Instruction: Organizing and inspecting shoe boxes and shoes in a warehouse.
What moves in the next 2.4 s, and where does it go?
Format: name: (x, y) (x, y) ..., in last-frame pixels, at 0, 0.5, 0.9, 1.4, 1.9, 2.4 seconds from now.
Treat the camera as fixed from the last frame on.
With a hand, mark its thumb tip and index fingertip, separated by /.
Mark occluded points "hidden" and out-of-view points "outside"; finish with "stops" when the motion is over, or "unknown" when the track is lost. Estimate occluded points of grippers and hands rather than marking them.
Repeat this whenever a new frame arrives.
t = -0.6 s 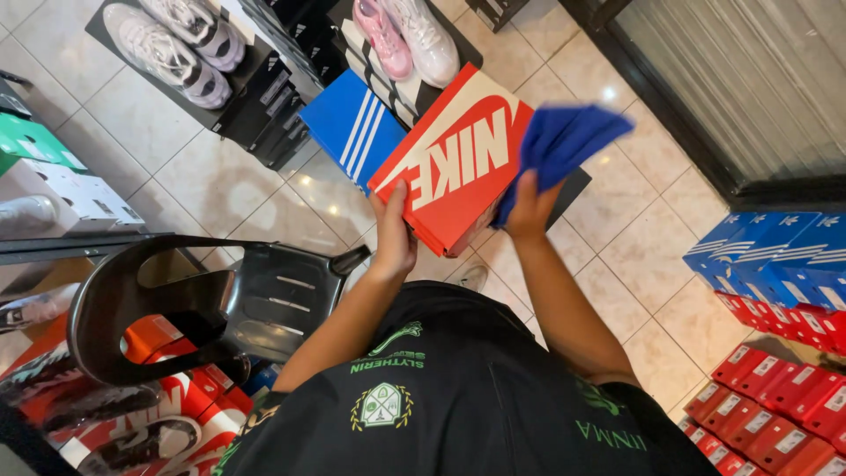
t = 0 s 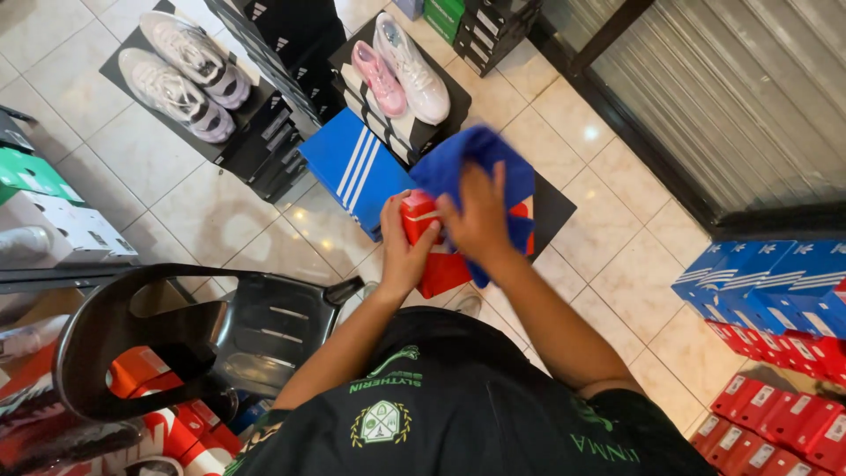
red Nike shoe box: (456, 241) (428, 201) (445, 227) (509, 198) (511, 164) (495, 121)
blue cloth: (478, 178) (516, 197) (527, 237) (553, 278) (554, 245) (504, 208)
left hand: (435, 225)/(407, 192) (361, 191)/(349, 168) (394, 198)/(381, 170) (423, 173)/(425, 156) (417, 139)/(418, 133) (397, 89)/(367, 61)
right hand: (442, 196)/(455, 162) (516, 190)/(519, 162) (518, 193)/(506, 193) (573, 208)/(559, 206) (580, 182)/(566, 178) (543, 155)/(541, 158)

